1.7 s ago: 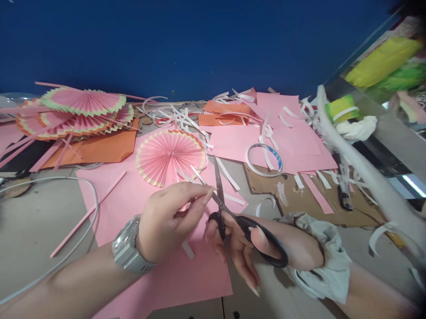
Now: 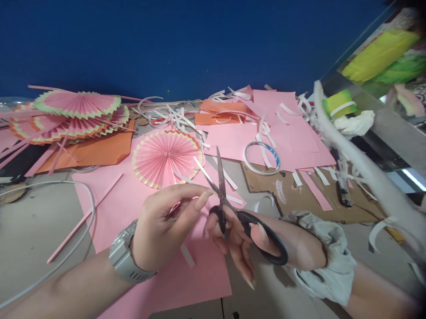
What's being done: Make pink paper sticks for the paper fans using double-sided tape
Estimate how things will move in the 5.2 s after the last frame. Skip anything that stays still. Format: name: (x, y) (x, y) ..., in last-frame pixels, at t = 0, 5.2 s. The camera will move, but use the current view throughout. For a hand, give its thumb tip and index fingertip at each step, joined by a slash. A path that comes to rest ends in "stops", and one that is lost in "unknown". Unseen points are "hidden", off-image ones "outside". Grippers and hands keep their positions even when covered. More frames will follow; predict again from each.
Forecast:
pink paper strip with tape: (185, 252) (125, 252)
left hand: (201, 198)/(212, 200) (165, 186)/(143, 210)

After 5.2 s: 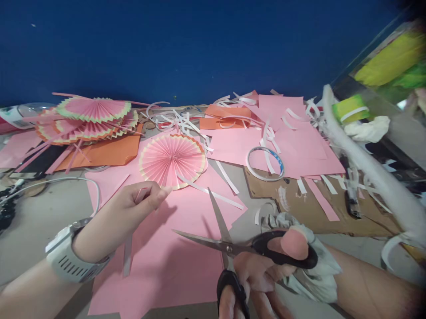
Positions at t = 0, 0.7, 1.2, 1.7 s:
pink paper strip with tape: (128, 246) (120, 266) hidden hidden
left hand: (167, 188)/(146, 209) (218, 246)/(225, 240) (216, 236)/(212, 202) (191, 196)/(189, 180)

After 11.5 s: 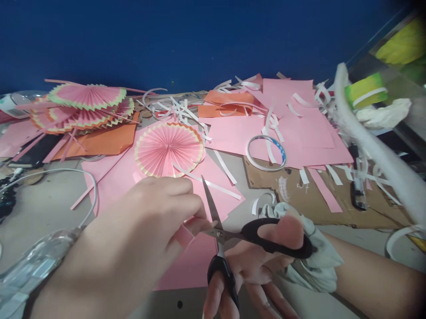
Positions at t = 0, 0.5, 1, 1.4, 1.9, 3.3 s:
pink paper strip with tape: (184, 236) (186, 236) (182, 229) (180, 223) (156, 197) (135, 197)
left hand: (179, 220)/(197, 227) (177, 222)/(199, 228) (173, 216)/(197, 218) (181, 209)/(195, 218) (171, 174)/(178, 179) (175, 189)/(166, 206)

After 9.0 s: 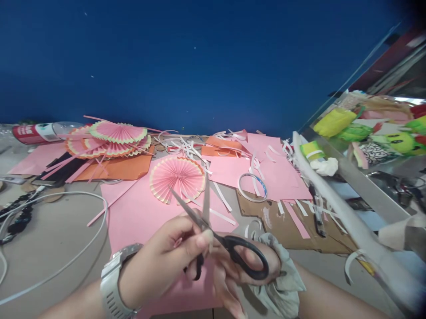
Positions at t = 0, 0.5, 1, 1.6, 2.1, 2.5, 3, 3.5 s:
black-handled scissors: (208, 232) (193, 223) (198, 229) (201, 232) (200, 231) (201, 233) stops
pink paper strip with tape: hidden (152, 220) (155, 223) (183, 246) (181, 246) (183, 247) stops
left hand: (209, 232)/(202, 252) (196, 222)/(182, 245) (201, 230)/(186, 249) (201, 235)/(187, 251) (201, 234)/(185, 247) (201, 236)/(186, 248) (201, 236)/(187, 249) (203, 237)/(189, 251)
right hand: (242, 242)/(204, 259) (214, 233)/(222, 245) (205, 218)/(205, 223) (205, 218)/(212, 228) (205, 219)/(205, 224) (206, 218)/(210, 227) (206, 219)/(209, 226) (207, 217)/(213, 229)

